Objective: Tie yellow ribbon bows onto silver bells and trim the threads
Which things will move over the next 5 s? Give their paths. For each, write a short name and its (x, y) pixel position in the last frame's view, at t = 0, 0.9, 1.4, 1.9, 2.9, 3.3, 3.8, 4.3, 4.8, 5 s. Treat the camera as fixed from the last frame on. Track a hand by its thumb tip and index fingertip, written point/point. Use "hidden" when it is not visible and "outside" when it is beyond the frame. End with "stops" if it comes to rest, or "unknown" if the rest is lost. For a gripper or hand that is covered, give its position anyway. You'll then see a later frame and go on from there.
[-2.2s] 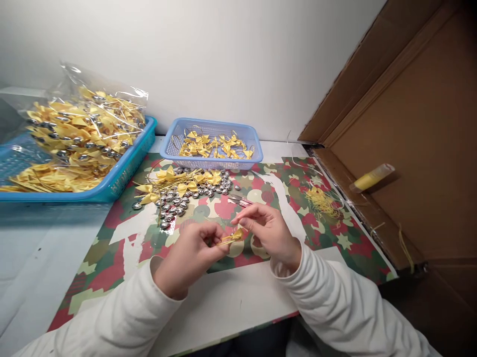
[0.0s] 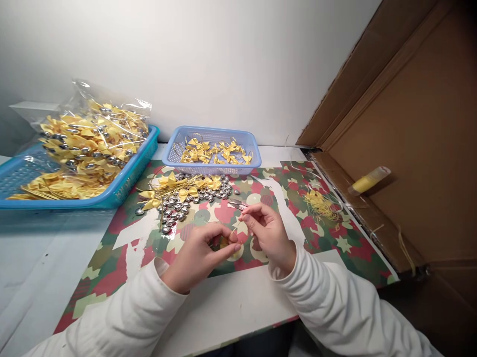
yellow ribbon bow with thread: (223, 242) (214, 264) (211, 267) (208, 269) (210, 267) (210, 265) (210, 266) (213, 264) (224, 262) (227, 266)
pink thread snips: (239, 205) (244, 208) (243, 226) (242, 230) (238, 231) (235, 229) (235, 228) (251, 202) stops
left hand: (239, 244)/(234, 248) (231, 226)/(235, 235) (229, 229)/(233, 241) (234, 234)/(221, 257) (227, 232)/(224, 253) (225, 231)/(232, 240) (226, 230)/(233, 241) (228, 230)/(234, 238) (234, 234)/(232, 252) (236, 239)/(226, 261)
right hand: (240, 215)/(242, 217) (245, 212)/(251, 211) (244, 224)/(258, 237) (245, 227)/(261, 240) (242, 227)/(260, 241) (237, 229)/(253, 242) (237, 228)/(251, 242) (254, 206)/(255, 208) (234, 230)/(231, 226) (233, 232)/(228, 233)

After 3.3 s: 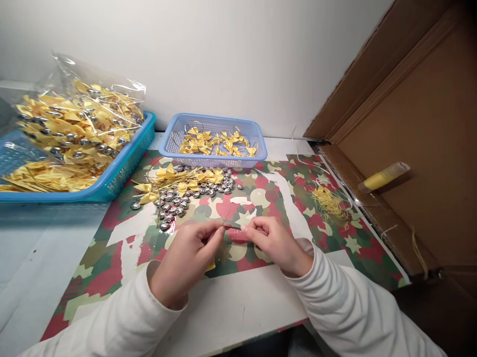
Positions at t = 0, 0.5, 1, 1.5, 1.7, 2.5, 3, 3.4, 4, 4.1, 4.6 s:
yellow ribbon bow with thread: (211, 266) (212, 267) (215, 264) (226, 263) (230, 268) (225, 277) (230, 252) (228, 250) (223, 242) (221, 241) (232, 245)
pink thread snips: (238, 228) (238, 227) (256, 198) stops
left hand: (227, 229)/(235, 239) (229, 228)/(235, 240) (231, 228)/(237, 236) (237, 233)/(235, 252) (240, 239)/(229, 261) (242, 245)/(228, 269) (241, 240)/(235, 251) (240, 239)/(235, 250) (241, 240)/(237, 250) (242, 243)/(240, 248) (241, 238)/(240, 243)
right hand: (241, 227)/(258, 241) (241, 226)/(256, 241) (258, 202)/(259, 204) (237, 229)/(234, 224) (237, 232)/(231, 232) (237, 236)/(237, 243) (242, 228)/(241, 236) (239, 231)/(238, 236) (239, 232)/(239, 236) (242, 229)/(243, 235) (246, 229)/(246, 237)

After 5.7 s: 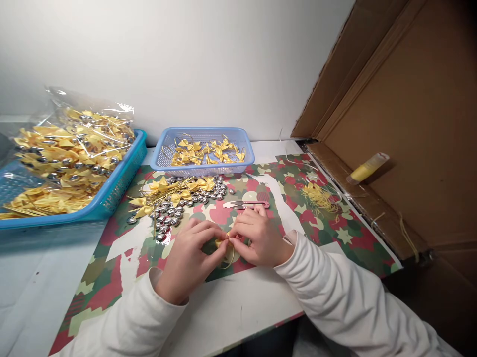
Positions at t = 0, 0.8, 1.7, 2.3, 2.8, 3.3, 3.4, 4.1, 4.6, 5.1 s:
left hand: (228, 240)/(225, 245) (226, 237)/(224, 246) (225, 235)/(224, 241) (224, 234)/(224, 241) (224, 235)/(222, 243) (222, 234)/(221, 247) (222, 233)/(221, 246) (222, 232)/(222, 246) (222, 233)/(223, 241) (224, 237)/(222, 240)

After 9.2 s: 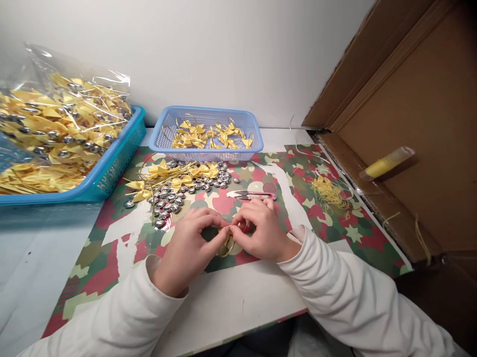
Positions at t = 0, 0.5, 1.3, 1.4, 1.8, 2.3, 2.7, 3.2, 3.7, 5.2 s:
yellow ribbon bow with thread: (228, 239) (227, 235) (227, 235) (228, 236) (229, 230) (228, 233) (228, 234) (229, 235) (230, 238) (227, 227)
left hand: (229, 226)/(228, 234) (225, 223)/(225, 232) (229, 228)/(227, 235) (228, 229)/(227, 236) (226, 230)/(227, 231) (228, 229)/(227, 223) (227, 228)/(229, 225) (226, 228)/(228, 227) (225, 231)/(220, 236) (222, 226)/(212, 234)

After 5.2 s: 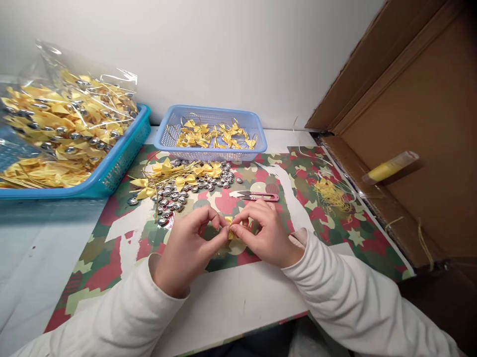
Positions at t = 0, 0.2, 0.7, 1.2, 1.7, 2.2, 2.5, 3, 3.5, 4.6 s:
left hand: (225, 225)/(215, 234) (224, 227)/(215, 238) (227, 226)/(216, 233) (226, 225)/(220, 231) (229, 225)/(230, 231) stops
right hand: (233, 225)/(235, 230) (233, 224)/(237, 229) (234, 222)/(238, 229) (235, 223)/(237, 230) (236, 220)/(237, 228) (237, 218)/(238, 226) (237, 217)/(237, 224) (238, 215)/(238, 224) stops

